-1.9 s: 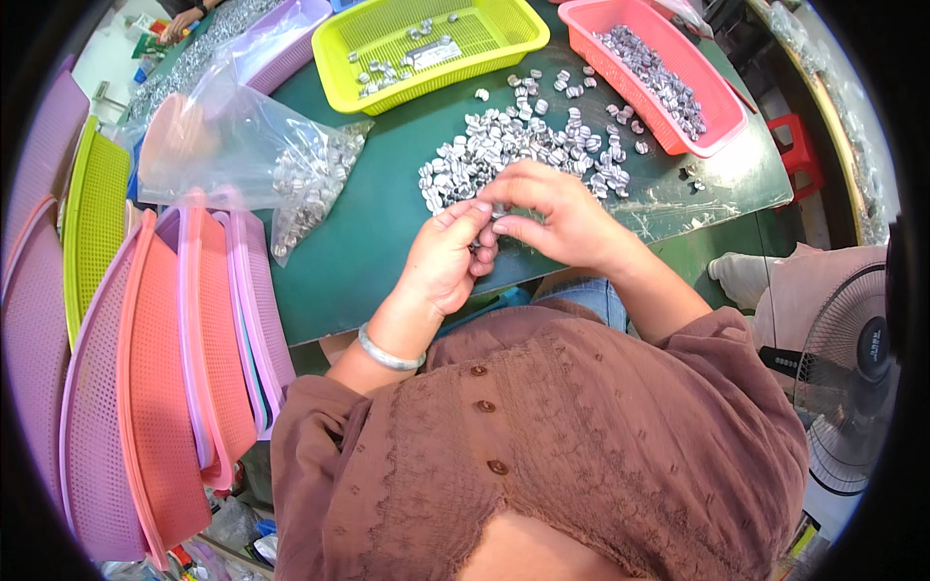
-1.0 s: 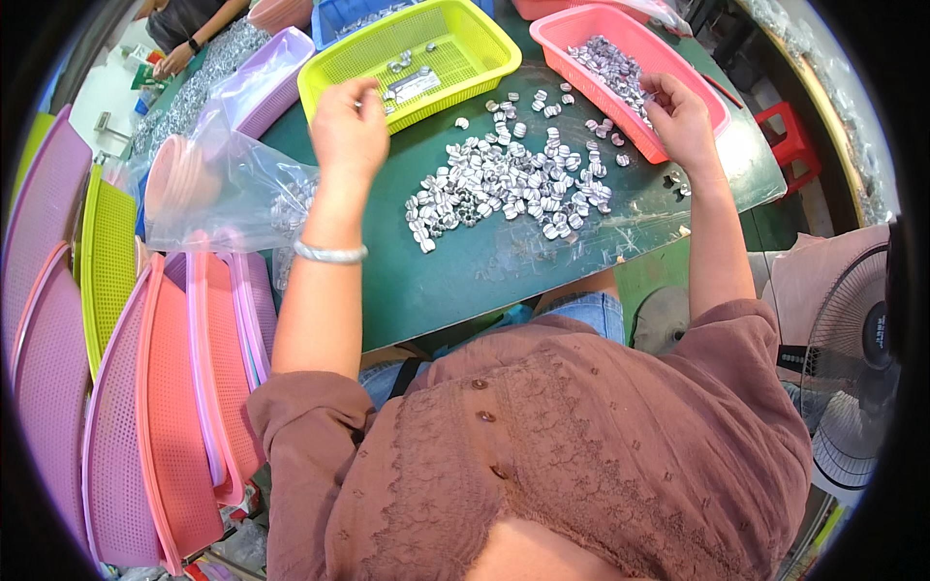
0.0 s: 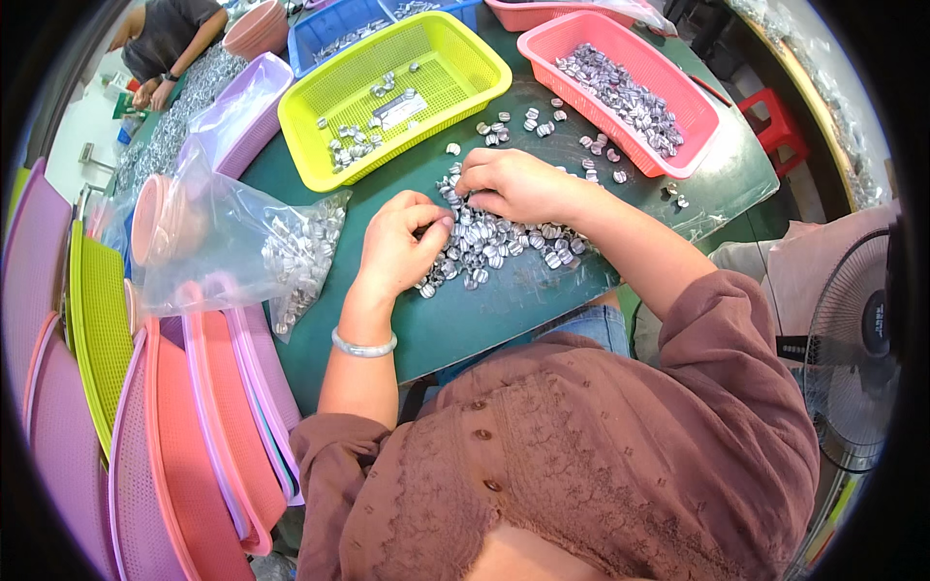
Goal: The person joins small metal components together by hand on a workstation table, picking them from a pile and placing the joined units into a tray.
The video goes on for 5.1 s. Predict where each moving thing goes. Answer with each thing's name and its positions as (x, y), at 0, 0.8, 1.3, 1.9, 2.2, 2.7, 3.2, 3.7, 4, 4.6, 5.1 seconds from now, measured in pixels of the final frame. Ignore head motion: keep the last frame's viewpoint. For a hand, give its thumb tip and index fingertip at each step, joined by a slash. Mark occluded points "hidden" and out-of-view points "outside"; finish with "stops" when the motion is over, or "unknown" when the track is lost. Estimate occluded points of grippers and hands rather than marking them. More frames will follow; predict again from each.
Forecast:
pile of small silver metal components: (497, 232) (510, 215) (499, 222) (490, 206) stops
small silver metal piece: hidden hidden hidden hidden hidden hidden hidden (470, 289) (445, 288) (454, 291) (454, 284)
left hand: (444, 226)/(448, 216) (441, 221)/(436, 202) unknown
right hand: (479, 193)/(470, 184) (554, 170)/(561, 137) (510, 177)/(501, 150) (549, 157)/(542, 149) (559, 171)/(548, 168) (551, 179)/(543, 170) (546, 158)/(538, 137) (481, 300)/(456, 262) (461, 294)/(438, 239) (467, 294)/(447, 246) (475, 295)/(455, 248)

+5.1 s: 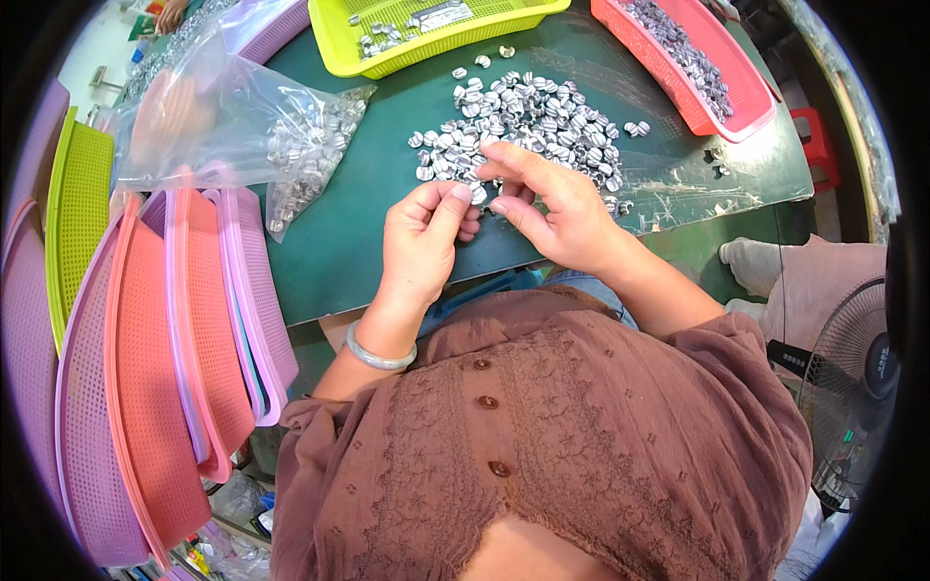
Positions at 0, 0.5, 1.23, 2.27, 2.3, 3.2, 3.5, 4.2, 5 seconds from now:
small silver metal piece: (477, 193) (475, 195) (463, 204) (473, 207) (473, 207) (442, 217) hidden hidden hidden
small silver metal piece: hidden hidden hidden hidden hidden (478, 213) (467, 210) (469, 215) (414, 220)
left hand: (463, 189)/(473, 195) (458, 193)/(465, 188) (445, 201)/(464, 185) (460, 206)/(484, 199) (459, 207)/(483, 199) (438, 223)/(440, 199) (459, 212)/(467, 205) (457, 216)/(466, 212) (401, 209)/(418, 193)
right hand: (499, 206)/(487, 148) (516, 188)/(504, 149) (524, 201)/(517, 189) (512, 206)/(501, 191) (513, 206)/(502, 191) (490, 217)/(486, 206) (483, 219)/(478, 202) (482, 223)/(477, 207) (489, 187)/(480, 171)

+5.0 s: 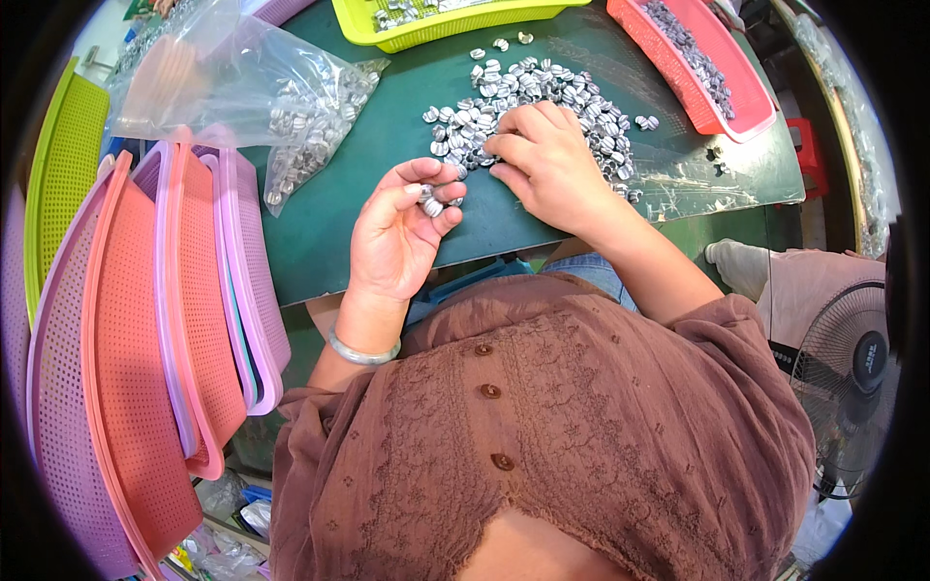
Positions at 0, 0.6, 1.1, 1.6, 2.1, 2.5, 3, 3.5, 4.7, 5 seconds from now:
small silver metal piece: hidden (458, 176) (467, 189) (468, 190) (472, 194) (472, 191) (445, 197) (411, 220) hidden hidden
left hand: (415, 182)/(433, 168) (430, 208)/(419, 190) (456, 191)/(467, 188) (461, 193)/(463, 188) (458, 195)/(467, 192) (457, 193)/(468, 192) (435, 192)/(441, 190) (397, 188)/(420, 179) (440, 195)/(454, 185) (448, 200)/(455, 185)
right hand: (503, 168)/(495, 151) (471, 180)/(466, 170) (478, 197)/(475, 179) (482, 203)/(472, 179) (487, 199)/(468, 179) (490, 198)/(483, 182) (491, 181)/(488, 169) (456, 170)/(454, 158) (476, 209)/(477, 189) (479, 207)/(480, 189)

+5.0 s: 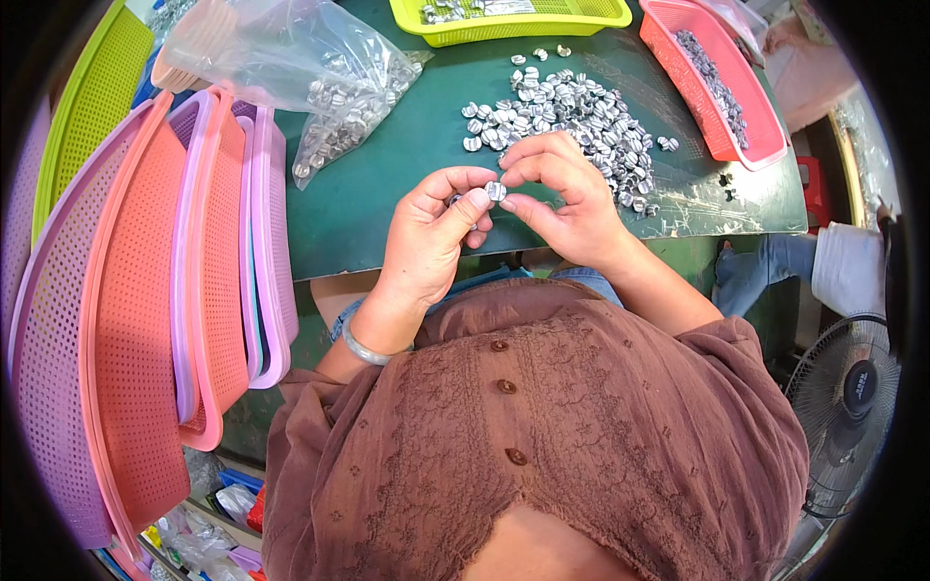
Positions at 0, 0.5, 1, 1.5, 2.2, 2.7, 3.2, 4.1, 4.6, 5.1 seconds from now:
small silver metal piece: (496, 192) (496, 192) (495, 194) (496, 194) (419, 177) hidden hidden hidden hidden hidden
small silver metal piece: hidden hidden hidden hidden (471, 144) (458, 165) (486, 185) (440, 212) (375, 224) hidden
left hand: (482, 191)/(490, 178) (482, 189)/(494, 177) (483, 191)/(492, 178) (484, 190)/(493, 176) (409, 174)/(413, 166) (425, 166)/(441, 162) (468, 181)/(487, 174) (424, 202)/(451, 189) (406, 205)/(401, 187) (437, 202)/(420, 170)
right hand: (511, 202)/(516, 183) (513, 204)/(518, 186) (513, 204)/(515, 186) (514, 203)/(517, 186) (499, 160)/(494, 142) (477, 170)/(467, 157) (506, 195)/(508, 177) (499, 208)/(497, 195) (467, 205)/(468, 185) (457, 188)/(454, 164)

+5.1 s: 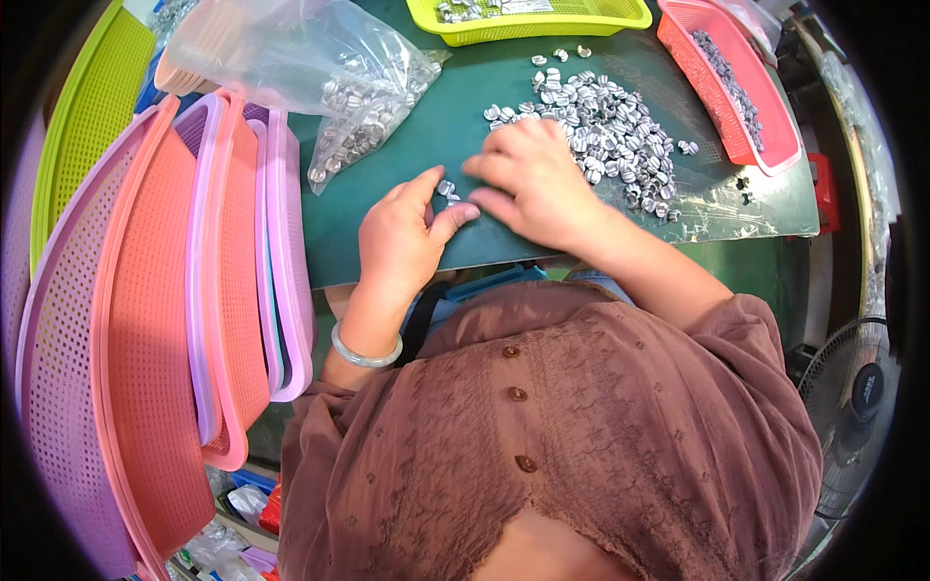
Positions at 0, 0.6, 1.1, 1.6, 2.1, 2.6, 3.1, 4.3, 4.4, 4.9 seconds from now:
small silver metal piece: hidden hidden (495, 176) (485, 184) (451, 188) hidden hidden hidden hidden hidden
small silver metal piece: hidden hidden hidden hidden (510, 139) (500, 172) (508, 178) (448, 177) (445, 179) hidden
small silver metal piece: hidden hidden hidden hidden hidden hidden hidden hidden (503, 130) (500, 195)
left hand: (459, 206)/(441, 174) (445, 172)/(434, 153) (473, 171)/(494, 178) (473, 182)/(482, 187) (446, 184)/(443, 173) (494, 177)/(503, 167) (502, 192)/(500, 168) (450, 185)/(441, 185) (446, 184)/(434, 181) (478, 176)/(499, 200)
right hand: (481, 193)/(478, 168) (490, 116)/(496, 102) (508, 186)/(499, 163) (525, 174)/(525, 154) (514, 148)/(520, 133) (516, 186)/(524, 169) (526, 192)/(530, 173) (511, 145)/(516, 127) (509, 141)/(513, 126) (518, 191)/(513, 180)

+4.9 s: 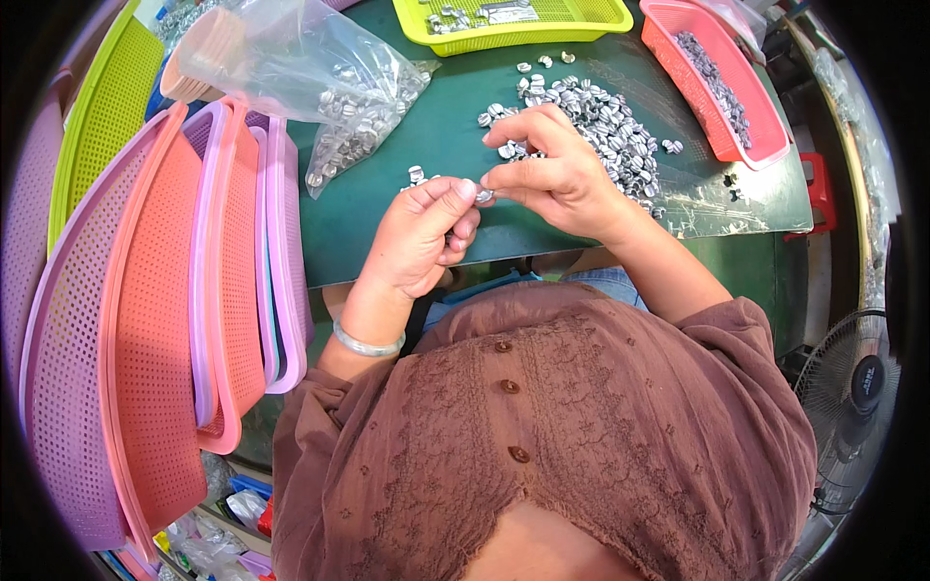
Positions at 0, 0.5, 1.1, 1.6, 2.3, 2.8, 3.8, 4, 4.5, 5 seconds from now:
small silver metal piece: (484, 196) (487, 193) (488, 195) (497, 195) (463, 102) hidden hidden hidden hidden hidden
small silver metal piece: hidden hidden hidden hidden hidden hidden (491, 152) (496, 156) (510, 164) (512, 174)
left hand: (463, 178)/(484, 201) (465, 185)/(481, 197) (462, 183)/(485, 197) (486, 198)/(495, 187) (454, 65)/(471, 63) (450, 0)/outside (479, 152)/(495, 146) (480, 157)/(499, 150) (492, 163)/(509, 161) (505, 181)/(510, 161)
right hand: (501, 192)/(495, 181) (503, 209)/(496, 181) (502, 206)/(499, 185) (512, 203)/(499, 164) (557, 147)/(555, 133) (510, 169)/(514, 148) (516, 164)/(519, 147) (521, 169)/(525, 151) (530, 171)/(534, 156) (531, 178)/(532, 165)

